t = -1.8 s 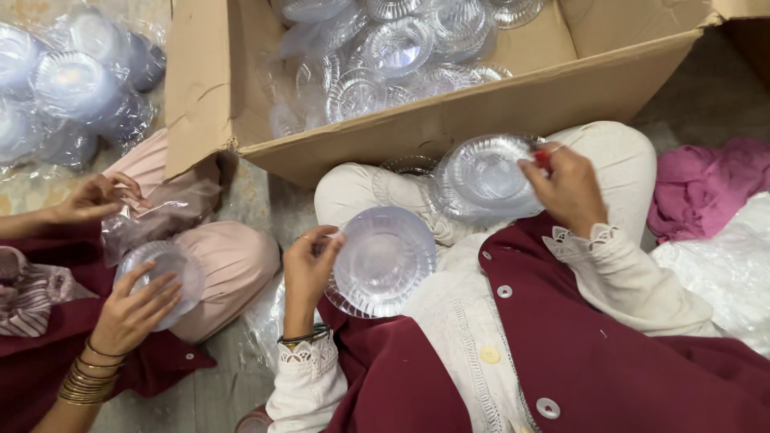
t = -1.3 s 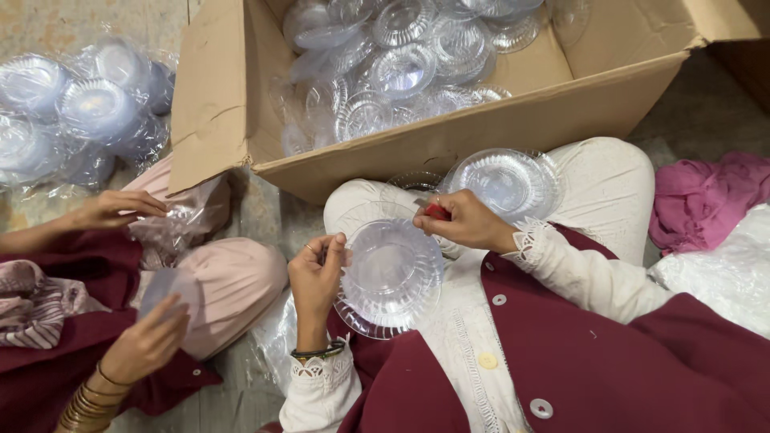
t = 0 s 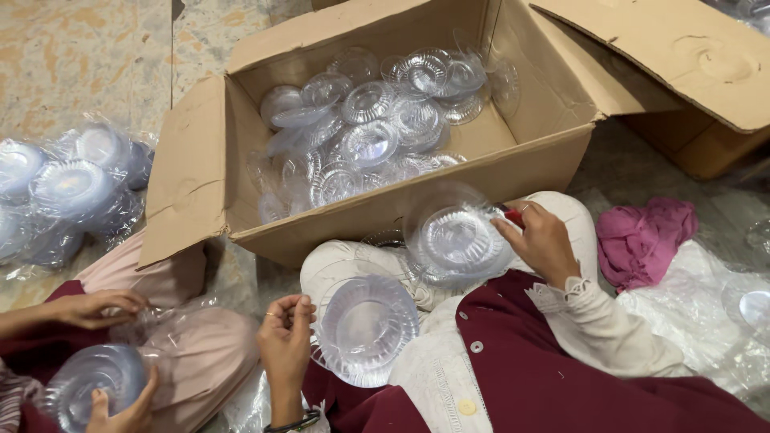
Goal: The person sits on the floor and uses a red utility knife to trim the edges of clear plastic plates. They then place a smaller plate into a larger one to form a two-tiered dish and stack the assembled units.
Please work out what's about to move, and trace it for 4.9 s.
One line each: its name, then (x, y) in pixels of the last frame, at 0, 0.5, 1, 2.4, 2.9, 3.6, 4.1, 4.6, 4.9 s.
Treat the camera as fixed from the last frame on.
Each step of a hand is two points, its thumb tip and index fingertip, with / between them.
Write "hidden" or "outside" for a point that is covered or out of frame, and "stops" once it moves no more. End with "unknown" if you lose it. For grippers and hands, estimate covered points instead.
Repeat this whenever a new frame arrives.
red utility knife: (511, 216) (479, 238) (485, 242) (419, 261) (458, 249) (440, 257) (420, 261) (442, 239) (512, 220)
clear ribbed plastic plate: hidden hidden hidden (368, 317) (381, 259) (454, 249) hidden hidden hidden
clear ribbed plastic plate: hidden hidden hidden hidden hidden hidden (367, 322) (369, 252) (436, 204)
left hand: (308, 299)/(306, 299) (360, 278)/(369, 269) (357, 278)/(366, 270) (310, 285)/(320, 289) (343, 291)/(351, 282) (328, 301)/(321, 300) (301, 296)/(299, 297) (295, 278)/(302, 278) (325, 310)/(319, 306)
right hand: (494, 219)/(497, 211) (453, 246)/(450, 248) (463, 248)/(456, 250) (400, 273)/(400, 276) (433, 248)/(435, 254) (424, 266)/(426, 249) (406, 272)/(409, 268) (418, 237)/(414, 240) (487, 208)/(484, 209)

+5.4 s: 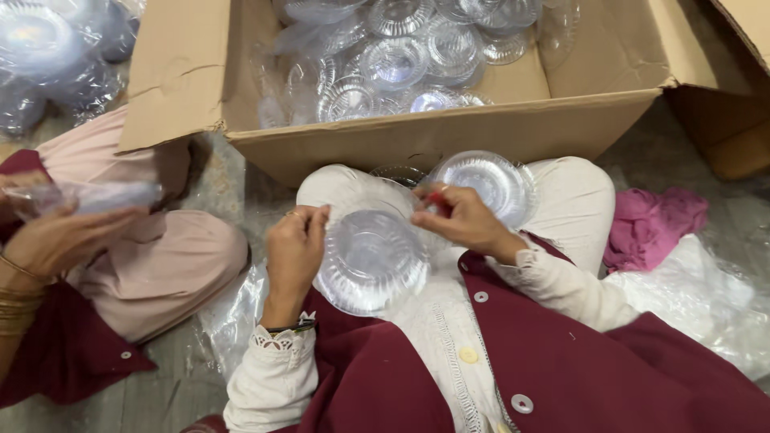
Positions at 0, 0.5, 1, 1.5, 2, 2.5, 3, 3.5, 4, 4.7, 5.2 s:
red utility knife: (436, 201) (539, 175) (536, 166) (496, 189) (536, 170) (414, 201) (468, 196) (641, 178) hidden hidden hidden
stack of clear plastic plates: (478, 194) (478, 194) (478, 194) (478, 194) (478, 194) (478, 194) (478, 194) (478, 194) (478, 194) (455, 198) (468, 197)
clear ribbed plastic plate: (373, 255) (470, 153) (470, 181) hidden hidden hidden hidden hidden hidden hidden hidden
clear ribbed plastic plate: hidden hidden (354, 214) (420, 185) (464, 187) hidden hidden hidden hidden hidden hidden
clear ribbed plastic plate: hidden hidden hidden hidden hidden (361, 226) (394, 204) hidden hidden hidden hidden
left hand: (322, 211)/(319, 220) (309, 224)/(313, 220) (300, 197)/(318, 207) (330, 197)/(339, 195) (317, 221)/(312, 225) (307, 210)/(311, 212) (336, 187)/(345, 194) (420, 162)/(382, 170) (392, 188)/(361, 188) (422, 165)/(440, 189) (452, 195)/(449, 177)
right hand: (428, 211)/(425, 199) (519, 152)/(520, 159) (508, 154)/(512, 159) (469, 185)/(465, 194) (514, 167)/(522, 158) (401, 211)/(400, 200) (445, 201)/(440, 202) (614, 171)/(620, 172) (605, 209)/(616, 206) (464, 198)/(479, 184) (475, 220)/(483, 208)

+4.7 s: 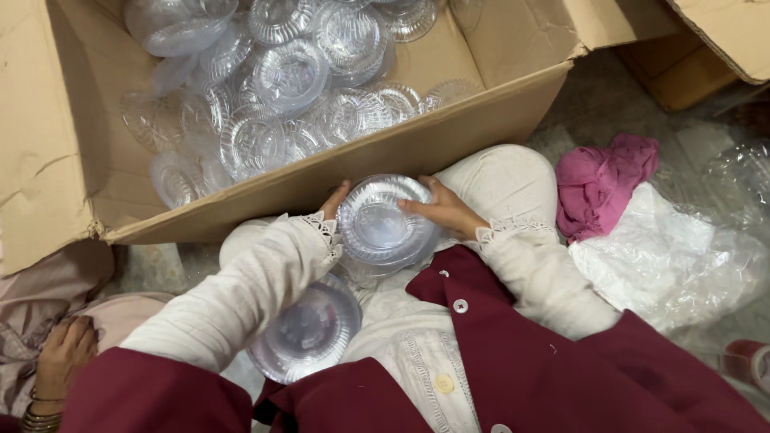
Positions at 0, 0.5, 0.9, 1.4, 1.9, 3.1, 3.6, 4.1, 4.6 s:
stack of clear plastic plates: (387, 220) (397, 222) (424, 207) (515, 242) (507, 241) (480, 256) (482, 246) (493, 265) (474, 204)
clear ribbed plastic plate: hidden hidden hidden hidden hidden hidden (484, 220) (518, 137) (562, 133)
left hand: (354, 180)/(382, 197) (387, 211)/(385, 184) (390, 232)/(372, 159) (453, 168)/(476, 157) (432, 187)/(453, 186) (429, 210)/(434, 214) (442, 219)/(438, 212) (468, 310)/(466, 237) (445, 221)/(451, 227)
right hand: (404, 206)/(421, 179) (418, 230)/(429, 206) (445, 227)/(455, 180) (527, 243)/(591, 178) (511, 280)/(554, 222) (513, 249)/(504, 223) (514, 210)/(508, 193) (559, 130)/(568, 113) (599, 144)/(606, 132)

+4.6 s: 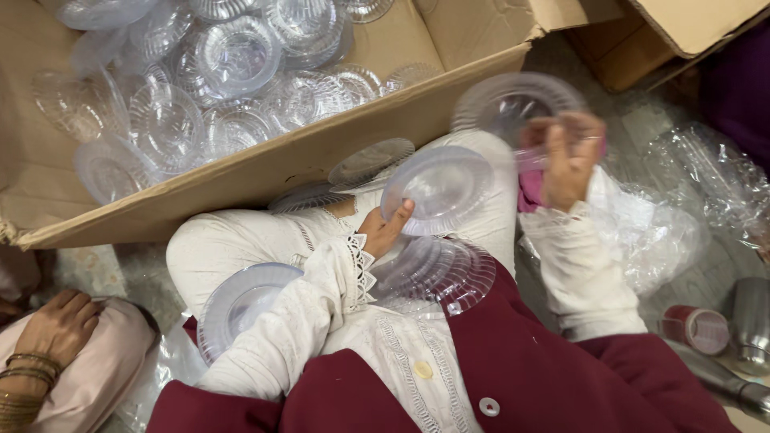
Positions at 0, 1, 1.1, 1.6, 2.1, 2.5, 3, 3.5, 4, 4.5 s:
stack of clear plastic plates: (438, 190) (460, 186) (452, 184) (557, 167) (529, 178) (532, 176) (388, 234) (387, 276) (270, 271) (45, 413)
clear ribbed plastic plate: (439, 275) (439, 275) (439, 275) (439, 275) (439, 275) (401, 241) hidden hidden hidden hidden
left hand: (410, 209)/(416, 214) (409, 245)/(439, 220) (413, 248)/(445, 221) (343, 257)/(341, 222) (359, 272)/(356, 216) (394, 279)/(384, 215) (316, 223)/(331, 200) (293, 262)/(333, 231) (239, 292)/(235, 250) outside
right hand: (555, 128)/(561, 117) (495, 177)/(509, 157) (476, 184)/(496, 157) (578, 191)/(601, 162) (557, 195)/(575, 166) (557, 194)/(578, 166) (416, 240)/(412, 189) (419, 312)/(442, 222) (370, 279)/(345, 201) (401, 167)/(379, 153)

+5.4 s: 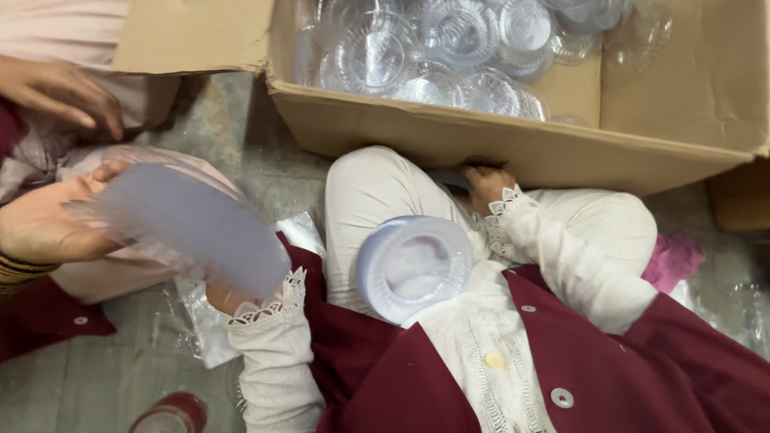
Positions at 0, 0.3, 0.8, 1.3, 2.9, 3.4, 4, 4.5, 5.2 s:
red utility knife: hidden hidden hidden hidden hidden (721, 221) (643, 106) (653, 126) (512, 189)
stack of clear plastic plates: (414, 268) (414, 268) (414, 268) (414, 268) (414, 268) (404, 287) (380, 257) (382, 246) (467, 253)
stack of clear plastic plates: (192, 229) (211, 201) (211, 158) (122, 167) hidden hidden hidden hidden hidden
open cardboard box of plates: (493, 54) (493, 54) (493, 54) (493, 54) (493, 54) (493, 54) (522, 10) outside (531, 21)
clear ribbed plastic plate: hidden (546, 134) (184, 140) hidden hidden hidden hidden hidden hidden
left hand: (198, 207)/(230, 199) (208, 225)/(217, 214) (190, 217)/(198, 211) (173, 205)/(165, 202) unknown
right hand: (477, 192)/(476, 168) (553, 149)/(553, 142) (194, 142)/(191, 80) (134, 144)/(123, 47) (555, 256)/(557, 260) (680, 209)/(714, 203) (629, 129)/(641, 103) (617, 127)/(656, 100) (484, 194)/(481, 186)

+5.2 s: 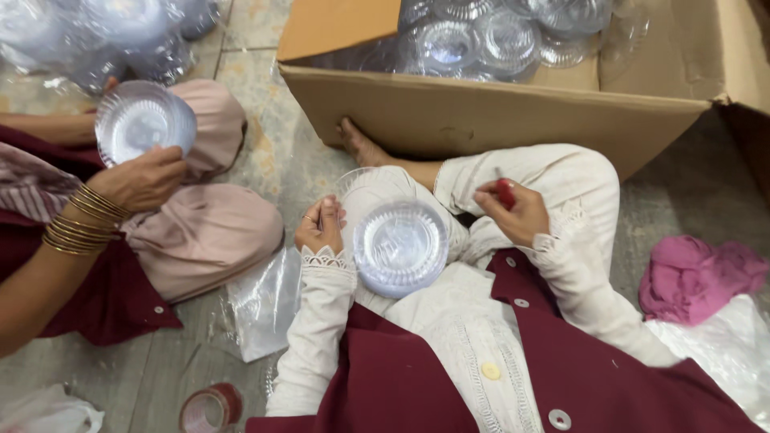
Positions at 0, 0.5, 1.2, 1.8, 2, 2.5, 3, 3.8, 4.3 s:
red utility knife: (504, 192) (542, 192) (553, 204) (508, 213) (557, 205) (530, 211) (508, 213) (502, 194) (503, 200)
clear ribbed plastic plate: (385, 219) (460, 186) (477, 166) (426, 184) (400, 185) (418, 207) (422, 202) (423, 177) (421, 171)
left hand: (336, 201)/(341, 198) (411, 195)/(418, 186) (403, 181)/(401, 161) (412, 206)/(407, 187) (386, 211)/(390, 201) (397, 224)/(405, 216) (401, 215)/(407, 208) (407, 197)/(410, 187) (406, 196)/(409, 184)
right hand: (476, 199)/(476, 194) (505, 192)/(503, 198) (513, 201)/(514, 201) (493, 205)/(487, 203) (564, 190)/(523, 189) (519, 232)/(518, 204) (485, 252)/(508, 223) (469, 241)/(508, 211) (474, 232)/(505, 211)

